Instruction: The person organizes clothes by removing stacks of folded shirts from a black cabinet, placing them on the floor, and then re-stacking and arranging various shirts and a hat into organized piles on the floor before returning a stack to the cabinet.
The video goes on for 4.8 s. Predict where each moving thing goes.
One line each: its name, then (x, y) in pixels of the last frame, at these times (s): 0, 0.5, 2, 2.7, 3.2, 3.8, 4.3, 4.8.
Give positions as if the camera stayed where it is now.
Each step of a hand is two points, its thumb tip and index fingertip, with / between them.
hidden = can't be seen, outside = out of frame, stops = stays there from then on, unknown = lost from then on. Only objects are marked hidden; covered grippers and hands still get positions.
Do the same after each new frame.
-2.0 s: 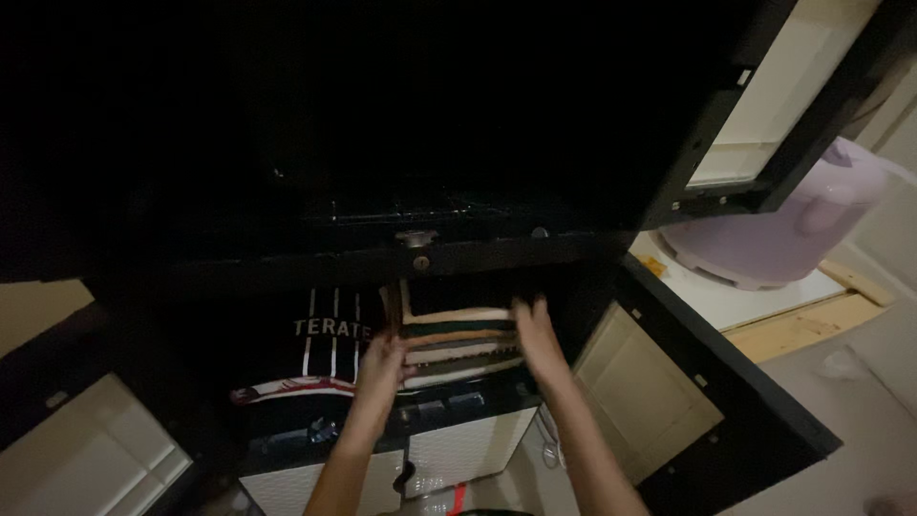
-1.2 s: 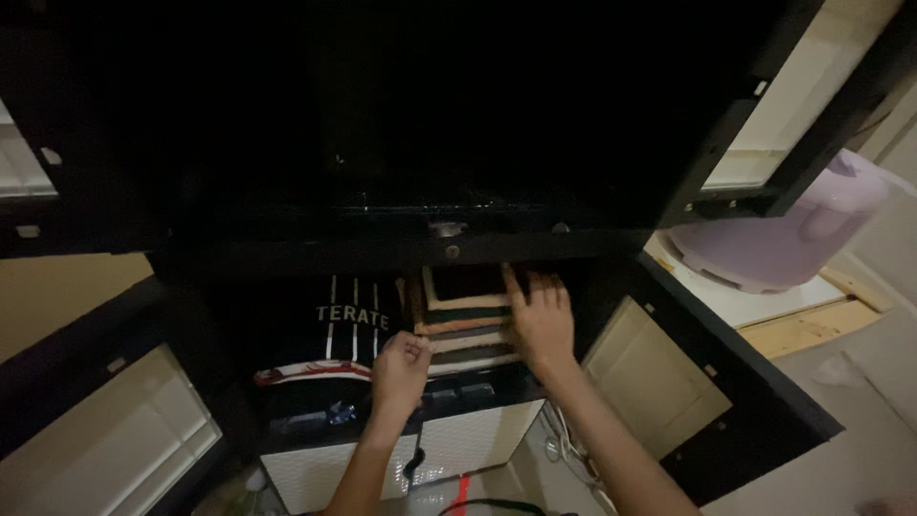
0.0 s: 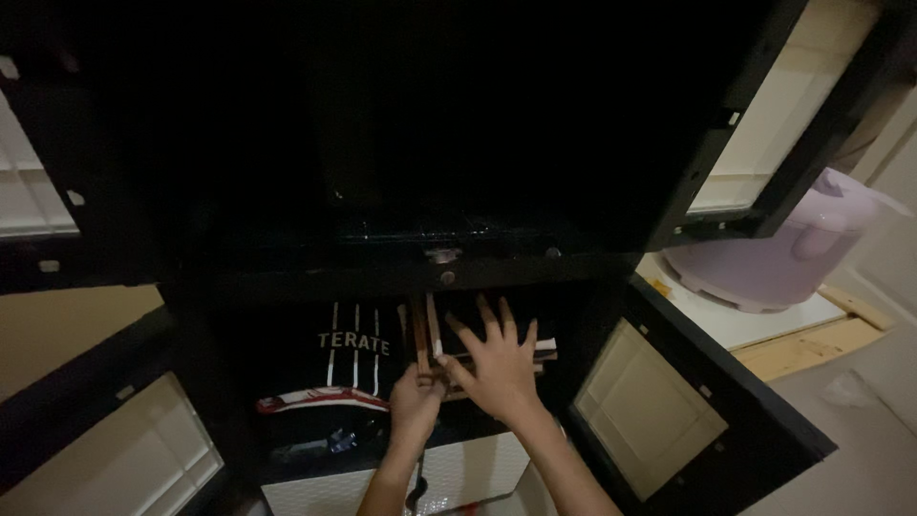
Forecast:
left hand: (445, 374)/(440, 367) (434, 372)/(430, 364) (447, 353)/(442, 353) (423, 437)/(421, 425) (337, 454)/(332, 435) (324, 441)/(318, 426) (326, 431)/(324, 419) (325, 407)/(330, 404)
right hand: (442, 360)/(453, 316) (504, 349)/(501, 307) (457, 349)/(470, 288) (459, 345)/(459, 314) (350, 412)/(320, 354) (370, 382)/(352, 353) (381, 397)/(324, 362) (390, 401)/(337, 363)

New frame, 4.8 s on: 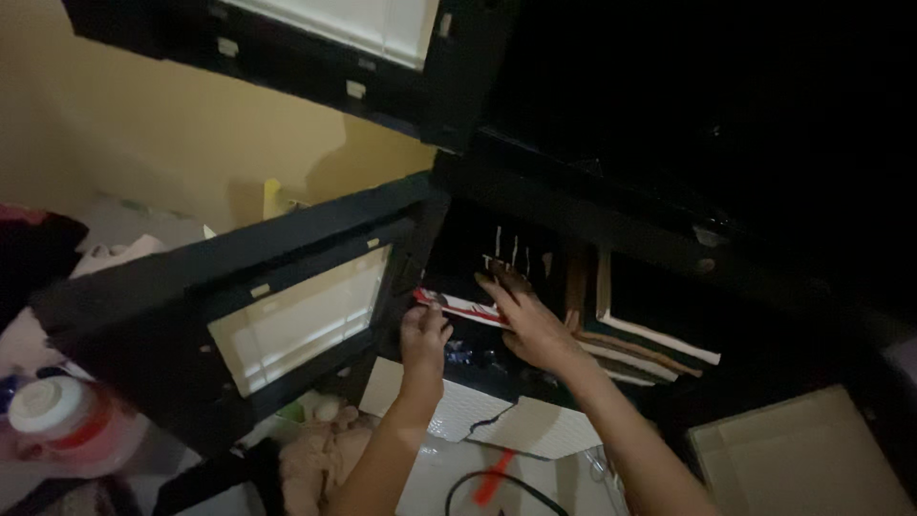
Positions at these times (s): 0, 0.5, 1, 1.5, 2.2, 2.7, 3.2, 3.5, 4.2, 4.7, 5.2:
shirt stack topped by black TERATE shirt: (490, 275) (489, 265) (486, 250) (502, 319) (532, 478) (528, 511) outside outside outside outside hidden
left hand: (439, 306)/(439, 304) (447, 319)/(441, 303) (446, 295)/(449, 280) (433, 277)/(460, 274) (435, 392)/(475, 377) (343, 433)/(393, 411) outside/(382, 500) outside outside (407, 471)/(398, 439) (427, 294)/(421, 278)
right hand: (509, 331)/(479, 274) (484, 327)/(488, 267) (494, 300)/(502, 258) (508, 381)/(487, 324) (622, 468)/(611, 450) (597, 485)/(612, 480) outside outside outside (424, 504)/(433, 471) (439, 316)/(442, 288)

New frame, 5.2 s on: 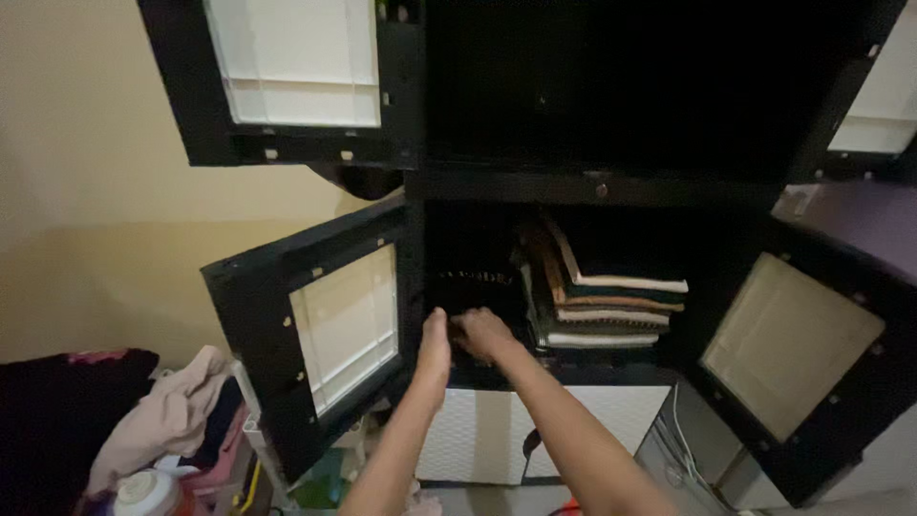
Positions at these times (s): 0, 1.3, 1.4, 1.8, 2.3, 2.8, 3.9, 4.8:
folded brown garment: hidden hidden hidden (468, 307) (468, 307) (468, 307) (468, 307) (465, 288)
left hand: (439, 313)/(433, 311) (416, 311)/(423, 319) (419, 313)/(425, 323) (435, 304)/(446, 314) (436, 307)/(428, 299) (452, 331)/(439, 324) (453, 321)/(436, 309) (454, 294)/(432, 272)
right hand: (458, 338)/(453, 316) (463, 344)/(457, 322) (459, 338)/(445, 316) (483, 302)/(482, 281) (458, 341)/(460, 296) (475, 305)/(483, 278) (473, 304)/(482, 282) (473, 319)/(477, 271)

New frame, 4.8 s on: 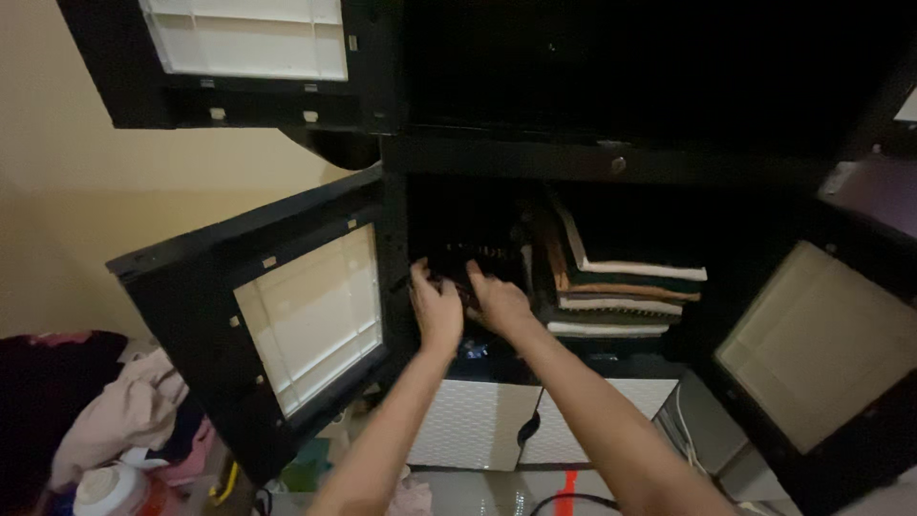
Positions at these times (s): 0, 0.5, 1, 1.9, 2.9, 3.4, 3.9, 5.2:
black NALENDRA shirt: (473, 261) (470, 246) (487, 276) (589, 457) outside outside outside outside
folded brown garment: (458, 282) (454, 269) (474, 320) outside outside hidden hidden hidden
left hand: (448, 285)/(424, 261) (428, 284)/(456, 284) (496, 311)/(497, 281) (503, 476)/(544, 453) outside outside outside outside
right hand: (469, 311)/(474, 259) (474, 262)/(468, 210) (496, 334)/(458, 291) outside/(734, 472) outside outside outside outside

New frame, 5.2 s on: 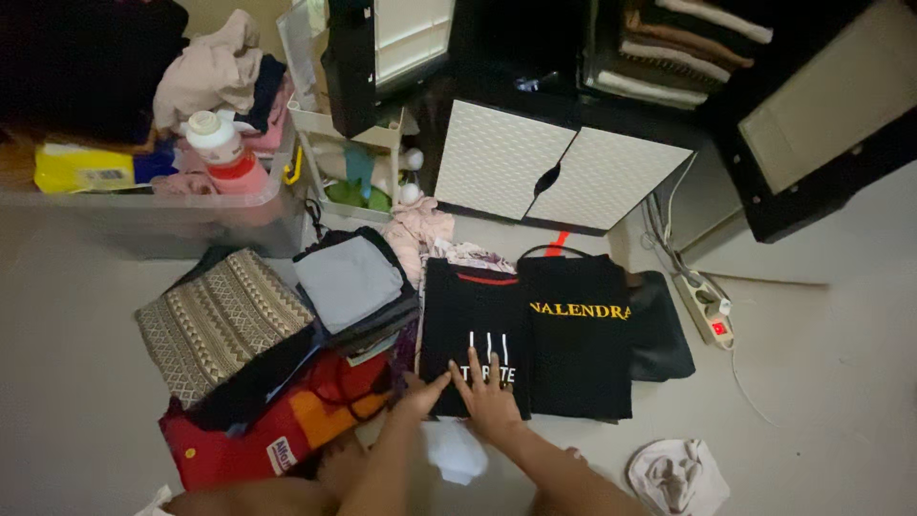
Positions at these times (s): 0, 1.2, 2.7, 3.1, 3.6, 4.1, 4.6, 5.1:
shirt stack topped by black TERATE shirt: (474, 338) (486, 306) (554, 245) (587, 202) (595, 195) (592, 245) (613, 252) (667, 325)
black NALENDRA shirt: (577, 335) (577, 335) (592, 313) (519, 269) (485, 339) (495, 341) stops
left hand: (451, 371)/(406, 370) (434, 334)/(453, 343) (512, 262)/(511, 256) (534, 218)/(533, 204) (538, 218)/(537, 216) (545, 261)/(541, 239) (569, 283)/(569, 251) (631, 336)/(631, 298)
right hand: (463, 421)/(454, 363) (497, 375)/(486, 330) (583, 336)/(590, 331) (539, 279)/(542, 274) (481, 397)/(477, 398) (603, 295)/(555, 309) (695, 199)/(641, 226) (725, 324)/(701, 328)

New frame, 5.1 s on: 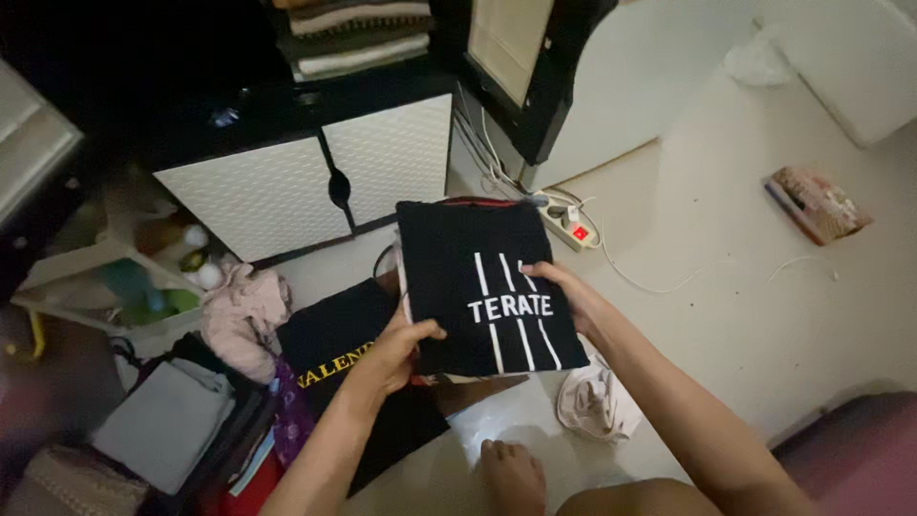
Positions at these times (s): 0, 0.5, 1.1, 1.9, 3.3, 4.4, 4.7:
shirt stack topped by black TERATE shirt: (487, 290) (515, 266) (509, 272) (501, 267) stops
black NALENDRA shirt: (358, 384) (358, 384) (358, 384) (358, 384) (340, 382) (353, 379) (333, 375)
left hand: (440, 331)/(435, 286) (487, 304)/(479, 280) (460, 352)/(457, 314) (331, 423)/(309, 424) (325, 466)/(314, 463) (335, 452)/(325, 459) (383, 430)/(369, 383)
right hand: (524, 268)/(516, 277) (550, 257)/(546, 249) (546, 259)/(559, 231) (395, 400)/(416, 375) (403, 411)/(403, 402) (401, 392)/(371, 366) (454, 404)/(429, 363)

